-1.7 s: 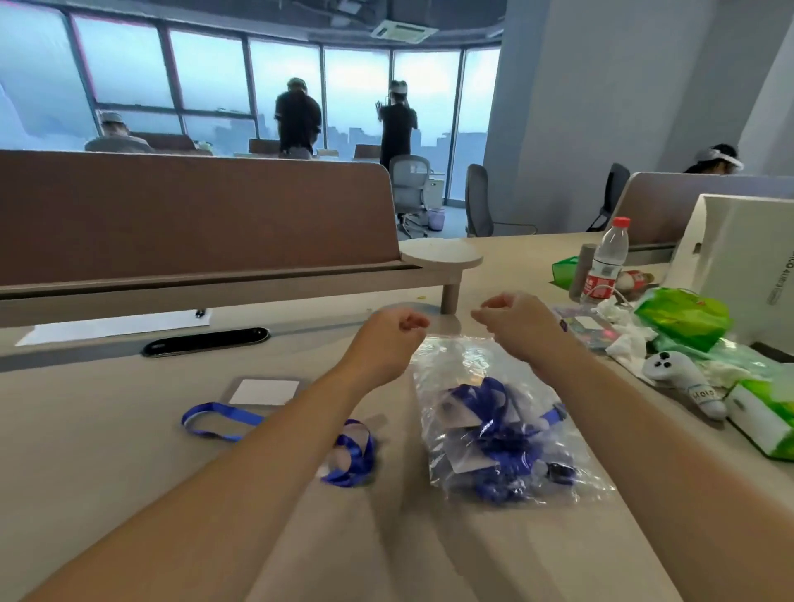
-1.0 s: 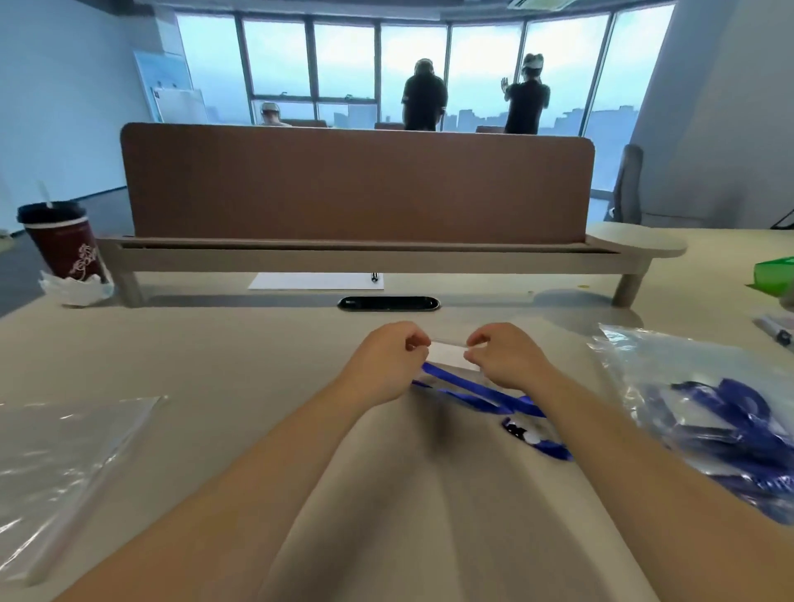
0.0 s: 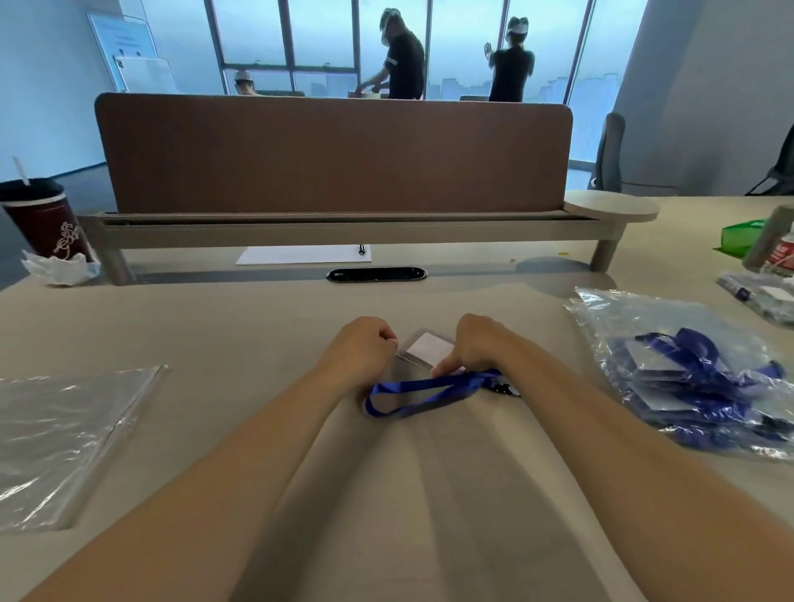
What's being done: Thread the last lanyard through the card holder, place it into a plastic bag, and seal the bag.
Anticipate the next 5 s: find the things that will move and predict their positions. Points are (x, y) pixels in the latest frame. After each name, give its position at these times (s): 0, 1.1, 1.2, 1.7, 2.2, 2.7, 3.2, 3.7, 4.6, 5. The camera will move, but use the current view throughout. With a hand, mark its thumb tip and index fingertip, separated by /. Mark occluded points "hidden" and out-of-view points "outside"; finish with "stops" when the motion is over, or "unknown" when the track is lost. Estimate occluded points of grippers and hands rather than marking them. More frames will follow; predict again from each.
clear card holder with white card: (429, 350) (434, 344) (439, 346) (425, 335) (375, 334) (326, 341) (334, 349) (297, 300) (276, 278) (272, 271)
blue lanyard: (440, 389) (456, 372) (459, 373) (446, 370) (418, 366) (336, 398) (348, 394) (334, 349) (297, 330) (314, 336)
left hand: (388, 338)/(395, 344) (408, 350)/(415, 343) (412, 353)/(415, 346) (396, 334)/(399, 321) (347, 316)/(352, 313) (306, 338)/(305, 327) (310, 336)/(303, 329) (267, 292)/(265, 290) (247, 275)/(237, 275) (241, 279)/(241, 274)
right hand: (427, 374)/(462, 355) (520, 383)/(521, 384) (517, 387)/(514, 390) (472, 364)/(469, 360) (373, 315)/(383, 322) (310, 303)/(328, 311) (319, 296)/(339, 295) (338, 283)/(343, 323) (262, 355)/(261, 350) (292, 359)/(283, 360)

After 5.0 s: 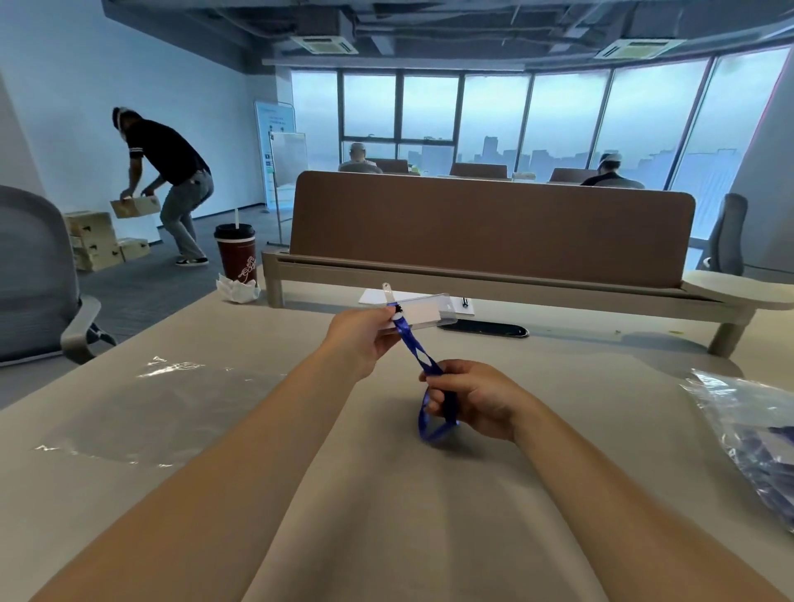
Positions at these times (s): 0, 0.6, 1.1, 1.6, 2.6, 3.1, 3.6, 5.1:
clear card holder with white card: (418, 312) (437, 410) (402, 351) (415, 337) (432, 417) (429, 401) (440, 405) (330, 400)
blue lanyard: (428, 372) (450, 377) (436, 365) (418, 371) (429, 391) (417, 381) (428, 387) (326, 384)
single clear zip bag: (161, 411) (161, 411) (161, 411) (161, 411) (161, 411) (161, 411) (161, 411) (140, 422)
left hand: (397, 315)/(397, 311) (425, 378)/(425, 368) (388, 335)/(379, 325) (400, 325)/(395, 320) (432, 383)/(427, 363) (422, 369)/(420, 353) (435, 374)/(427, 359) (278, 395)/(267, 396)
right hand: (428, 386)/(419, 386) (462, 357)/(466, 357) (424, 351)/(420, 348) (430, 399)/(420, 405) (465, 358)/(460, 352) (462, 344)/(455, 347) (437, 368)/(437, 367) (334, 369)/(335, 376)

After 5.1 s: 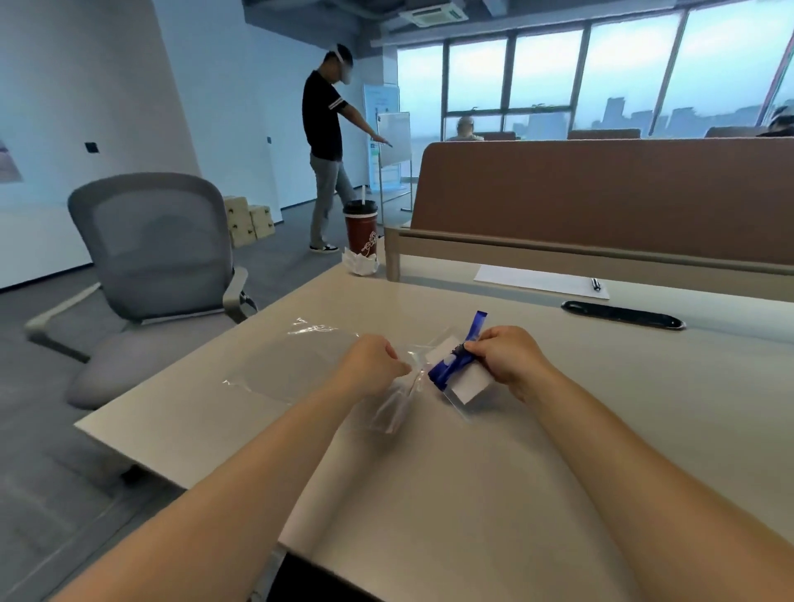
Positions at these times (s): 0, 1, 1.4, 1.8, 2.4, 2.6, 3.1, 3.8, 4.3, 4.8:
clear card holder with white card: (459, 374) (482, 392) (491, 396) (483, 388) (482, 373) (478, 375) (469, 382) (487, 375) (527, 391) (537, 386)
blue lanyard: (455, 357) (476, 372) (482, 378) (476, 373) (484, 361) (481, 364) (475, 364) (498, 366) (536, 387) (540, 383)
single clear zip bag: (310, 370) (335, 371) (342, 370) (353, 371) (379, 374) (379, 370) (391, 359) (412, 350) (479, 355) (511, 357)
left hand: (410, 363)/(399, 362) (434, 380)/(414, 379) (427, 381)/(423, 388) (441, 372)/(442, 379) (462, 377)/(467, 379) (460, 369)/(462, 374) (457, 359)/(461, 367) (480, 348)/(478, 356) (540, 352)/(523, 363) (527, 378)/(507, 370)
right hand: (463, 343)/(464, 350) (487, 358)/(491, 365) (493, 364)/(501, 369) (486, 357)/(500, 359) (489, 353)/(499, 359) (485, 350)/(495, 365) (480, 354)/(492, 371) (524, 342)/(518, 356) (550, 376)/(551, 382) (568, 382)/(567, 380)

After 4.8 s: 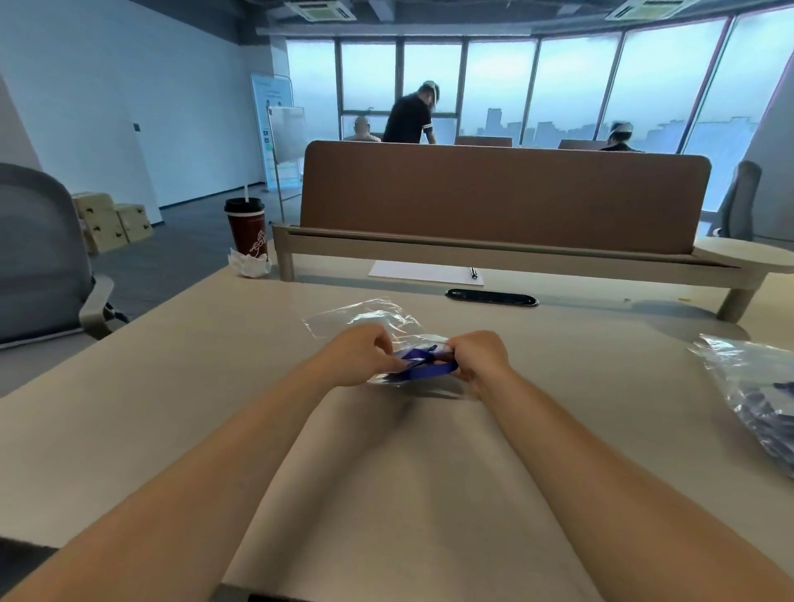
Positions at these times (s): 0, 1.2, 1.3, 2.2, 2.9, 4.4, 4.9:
clear card holder with white card: (419, 366) (411, 333) (419, 331) (418, 362) stops
blue lanyard: (422, 364) (412, 328) (420, 323) (416, 364) (414, 363) (415, 366) (419, 368)
single clear zip bag: (387, 341) (416, 304) (422, 299) (425, 349) (424, 349) (422, 360) (436, 361)
left hand: (407, 360)/(391, 355) (362, 270)/(367, 273) (374, 248)/(372, 254) (369, 311)/(377, 321) (370, 319)/(375, 325) (378, 324)/(385, 331) (392, 326)/(393, 332)
right hand: (447, 359)/(445, 358) (475, 269)/(464, 276) (476, 249)/(471, 255) (469, 319)/(470, 319) (470, 322)/(470, 331) (389, 329)/(388, 332) (418, 333)/(415, 338)

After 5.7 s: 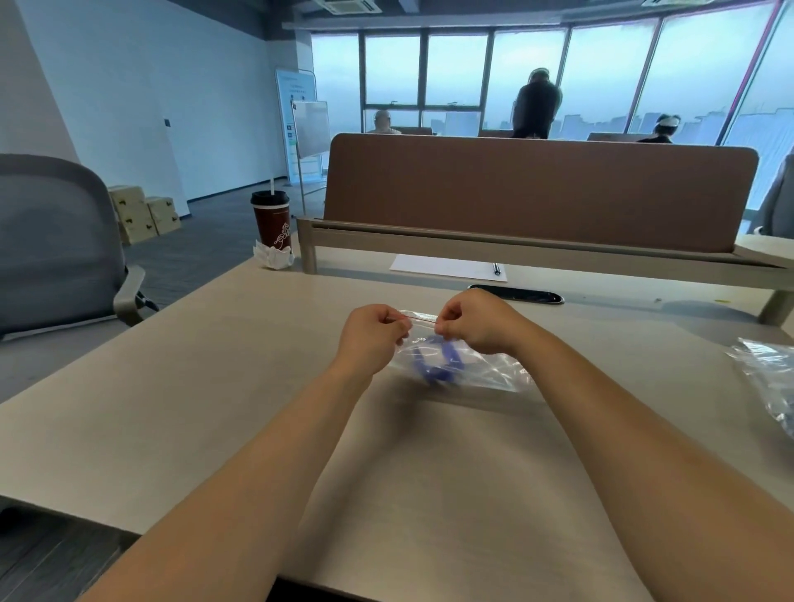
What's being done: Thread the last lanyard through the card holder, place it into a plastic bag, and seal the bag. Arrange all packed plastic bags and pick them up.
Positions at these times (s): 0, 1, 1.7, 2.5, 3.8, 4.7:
clear card holder with white card: (437, 359) (448, 365) (450, 359) (551, 361) outside outside
blue lanyard: (438, 362) (450, 368) (450, 363) (554, 357) (792, 431) (766, 432)
single clear zip bag: (455, 354) (465, 358) (476, 347) (580, 312) outside outside
left hand: (404, 318)/(410, 325) (452, 329)/(453, 330) (443, 316)/(445, 324) (520, 258)/(522, 265) (789, 310)/(784, 309) outside/(765, 358)
right hand: (435, 326)/(434, 332) (478, 332)/(476, 339) (542, 324)/(544, 339) (692, 280)/(687, 282) outside outside

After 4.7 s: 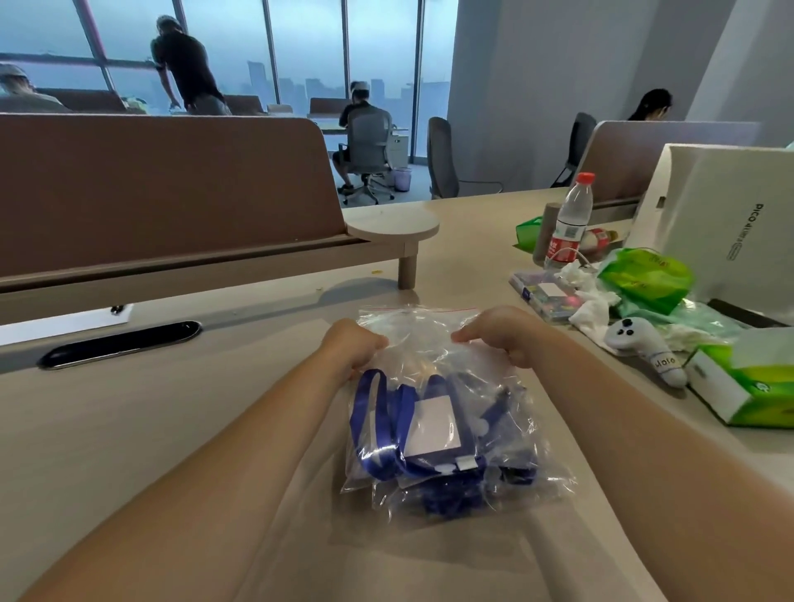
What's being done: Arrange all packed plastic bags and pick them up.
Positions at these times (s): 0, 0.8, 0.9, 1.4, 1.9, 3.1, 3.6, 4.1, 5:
clear card holder with white card: (431, 427) (411, 471) (396, 484) outside hidden outside hidden hidden hidden
blue lanyard: (385, 428) (360, 461) (338, 476) outside hidden outside hidden hidden hidden
single clear zip bag: (422, 397) (402, 398) (381, 395) (25, 505) outside outside hidden hidden hidden
stack of zip bags packed with lanyards: (465, 428) (431, 404) (404, 400) outside hidden outside outside hidden hidden
left hand: (389, 339)/(376, 347) (352, 333)/(351, 329) (315, 323)/(315, 320) outside unknown
right hand: (449, 341)/(467, 339) (454, 308)/(458, 296) (437, 295)/(441, 278) (143, 316)/(129, 287) outside outside outside unknown

